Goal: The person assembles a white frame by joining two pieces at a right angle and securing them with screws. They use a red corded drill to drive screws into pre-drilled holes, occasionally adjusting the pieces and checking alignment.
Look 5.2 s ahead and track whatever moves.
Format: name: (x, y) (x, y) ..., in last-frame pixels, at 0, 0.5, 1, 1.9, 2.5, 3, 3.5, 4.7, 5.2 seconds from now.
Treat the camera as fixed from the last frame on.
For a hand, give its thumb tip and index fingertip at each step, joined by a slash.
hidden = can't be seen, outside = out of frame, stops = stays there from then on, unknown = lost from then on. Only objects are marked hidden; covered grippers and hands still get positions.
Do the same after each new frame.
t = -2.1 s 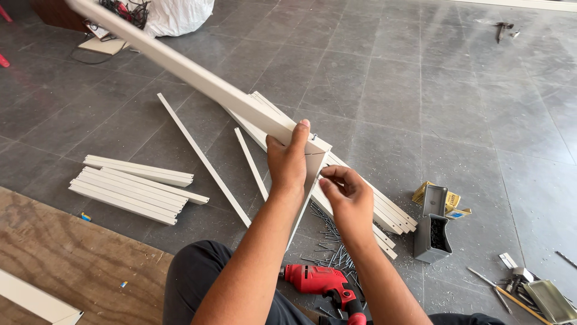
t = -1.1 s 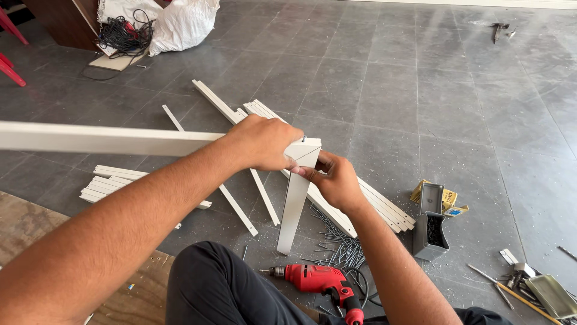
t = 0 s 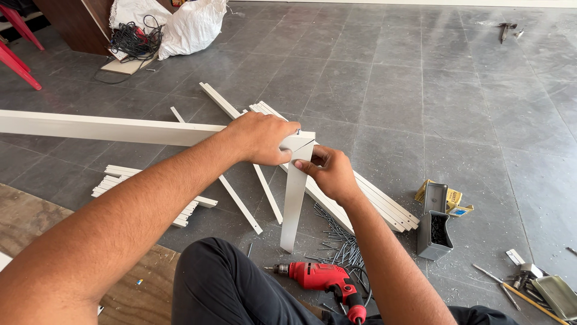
long white frame piece: (144, 132) (147, 132) (145, 140) (147, 142) (152, 141) (140, 152) (140, 154) (136, 163) (139, 169)
left hand: (285, 156)/(291, 132) (298, 163)/(290, 141) (294, 161)/(291, 140) (292, 162)/(294, 137) (291, 160)/(288, 144) (287, 159)/(286, 143) (285, 152)/(288, 146) (281, 152)/(278, 141) (272, 151)/(274, 144)
right hand: (295, 164)/(300, 159) (304, 152)/(302, 151) (308, 146)/(302, 146) (306, 153)/(300, 151) (303, 152)/(300, 153) (298, 152)/(304, 144) (305, 146)/(311, 144) (311, 143)/(316, 141) (299, 148)/(305, 141)

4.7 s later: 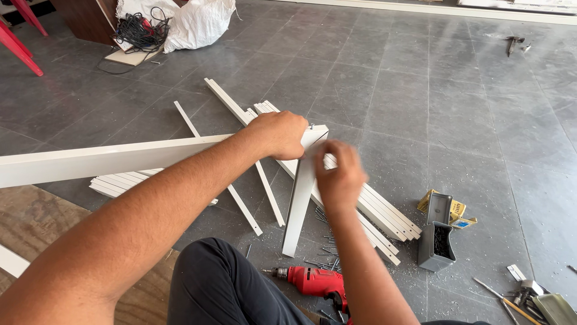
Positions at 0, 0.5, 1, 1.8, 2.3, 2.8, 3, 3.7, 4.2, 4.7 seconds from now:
long white frame piece: (144, 156) (147, 163) (147, 164) (143, 165) (144, 167) (142, 168) (142, 167) (140, 168) (143, 166) (127, 156)
small black screw: hidden (327, 146) (316, 141) hidden hidden hidden hidden (322, 139) hidden hidden
left hand: (291, 153)/(288, 143) (282, 152)/(284, 145) (285, 150)/(282, 146) (291, 148)/(285, 147) (291, 148)/(284, 146) (287, 149)/(281, 147) (284, 149)/(283, 147) (291, 151)/(284, 139) (292, 155)/(288, 135) (285, 169)/(284, 146)
right hand: (323, 146)/(328, 145) (310, 151)/(316, 144) (302, 149)/(305, 143) (305, 144)/(309, 142) (310, 142)/(313, 142) (308, 150)/(314, 146) (309, 144)/(313, 144) (308, 151)/(312, 144) (325, 155)/(327, 141) (291, 177)/(293, 167)

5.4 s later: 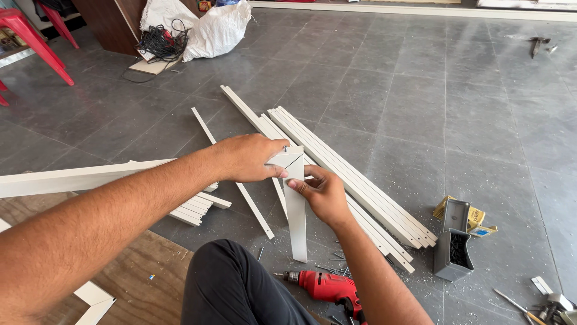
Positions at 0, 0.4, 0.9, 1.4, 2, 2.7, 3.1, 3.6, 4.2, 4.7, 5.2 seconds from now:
long white frame piece: (113, 175) (111, 169) (118, 178) (105, 190) (127, 160) (138, 154) (144, 147) (131, 148) (123, 147) (119, 147) (117, 148)
short white frame piece: (297, 209) (297, 209) (307, 207) (322, 198) (294, 189) (296, 195) (297, 196) (293, 192) (289, 194) stops
left hand: (285, 176)/(285, 147) (286, 173)/(285, 145) (301, 173)/(293, 154) (295, 175)/(296, 156) (294, 161)/(296, 134) (288, 168)/(297, 139) (290, 170)/(295, 141) (285, 166)/(288, 140) (280, 167)/(285, 143) (279, 166)/(282, 148) (278, 166)/(279, 151)
right hand: (289, 183)/(290, 176) (293, 180)/(295, 175) (198, 266)/(212, 267) (234, 268)/(250, 268) (301, 193)/(302, 183) (302, 196)/(304, 186) (303, 196)/(304, 192) (321, 184)/(319, 178) (328, 149)/(320, 147) (312, 148)/(306, 144) (308, 144)/(304, 144)

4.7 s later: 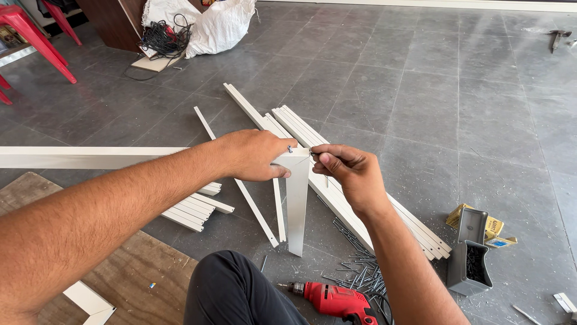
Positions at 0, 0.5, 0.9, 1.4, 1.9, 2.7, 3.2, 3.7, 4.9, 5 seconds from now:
long white frame piece: (113, 157) (111, 158) (112, 158) (110, 161) (114, 159) (123, 155) (121, 156) (134, 157) (104, 166) (100, 168)
red corded drill: (341, 302) (341, 302) (341, 302) (341, 302) (374, 265) (434, 215) (436, 203) (436, 192) (417, 202) (419, 220)
left hand: (286, 176)/(289, 155) (286, 177)/(286, 158) (286, 177)/(288, 156) (285, 177)/(290, 146) (283, 175)/(289, 146) (284, 178)/(290, 146) (287, 180)/(292, 152) (287, 184)/(284, 163) stops
right hand: (322, 157)/(315, 151) (318, 153)/(313, 151) (313, 143)/(314, 164) (368, 289)/(372, 289) (394, 271)/(388, 277) (467, 239)/(440, 200) (467, 231)/(445, 186) (468, 221)/(443, 172) (442, 231)/(423, 184) (441, 246)/(422, 200)

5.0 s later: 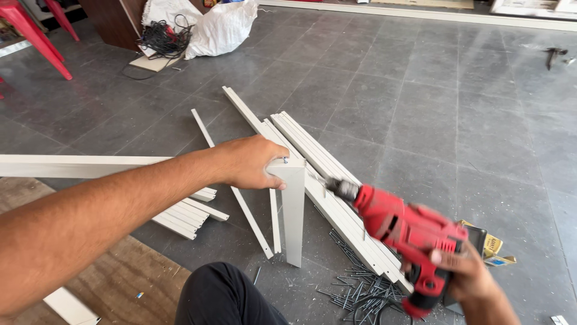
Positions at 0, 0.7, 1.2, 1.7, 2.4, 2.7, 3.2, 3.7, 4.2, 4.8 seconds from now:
long white frame piece: (95, 165) (108, 146) (179, 167) (165, 195) (165, 191) (281, 138) outside (291, 275) (293, 253) (290, 248)
short white frame piece: (294, 215) (307, 203) (369, 223) (372, 236) (370, 219) (338, 167) (291, 138) (264, 135) (252, 147) (248, 151)
red corded drill: (410, 230) (344, 309) (348, 307) (348, 307) (348, 307) (348, 307) (348, 307) (348, 307) (355, 320) (444, 290)
left hand: (280, 189)/(279, 170) (290, 187)/(294, 163) (309, 146)/(305, 124) (301, 145)/(288, 142) (308, 143)/(289, 126) (299, 158)/(282, 129) (331, 254)/(317, 229) (335, 214)/(335, 218) (317, 199)/(317, 204) (311, 197)/(310, 196)
right hand: (431, 257)/(414, 211) (359, 313)/(370, 311) (312, 156)/(324, 134) (304, 161)/(311, 146) (308, 153)/(314, 134) (339, 131)/(334, 115) (327, 196)/(303, 177) (321, 189)/(302, 174) (382, 314)/outside (462, 304)/(439, 294)

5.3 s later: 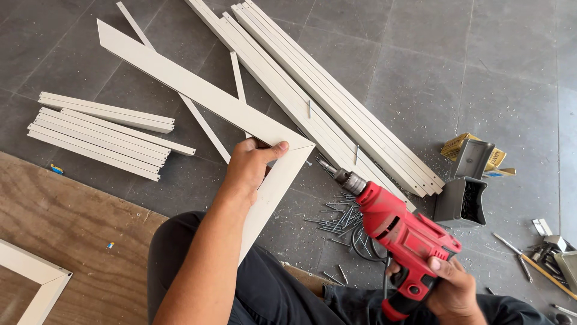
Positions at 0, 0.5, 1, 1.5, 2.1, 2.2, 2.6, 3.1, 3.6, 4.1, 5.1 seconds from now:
long white frame piece: (266, 203) (266, 200) (264, 198) (257, 197) (251, 205) (252, 199) (237, 171) (268, 183) (305, 197) stops
short white frame piece: (200, 90) (200, 91) (194, 88) (175, 83) (178, 92) (195, 103) hidden hidden hidden hidden hidden
red corded drill: (404, 233) (396, 236) (391, 228) (386, 224) (371, 227) (366, 230) (382, 237) (443, 249) (378, 281) (325, 272) (339, 297)
left hand: (285, 144)/(284, 144) (285, 145)/(283, 144) (282, 142)/(281, 139) (273, 137)/(272, 134) (263, 148)/(262, 143) (263, 150)/(261, 146) (268, 146)/(266, 154) (313, 159)/(311, 170) (361, 202)/(360, 221) (332, 213)/(325, 225) (354, 232)/(344, 238)
right hand: (436, 262)/(412, 225) (427, 261)/(397, 233) (425, 247)/(390, 229) (415, 244)/(385, 227) (402, 243)/(373, 230) (400, 242)/(370, 234) (416, 261)/(386, 241) outside/(456, 258) outside/(430, 299) (353, 315)/(355, 279) (407, 306)/(401, 276)

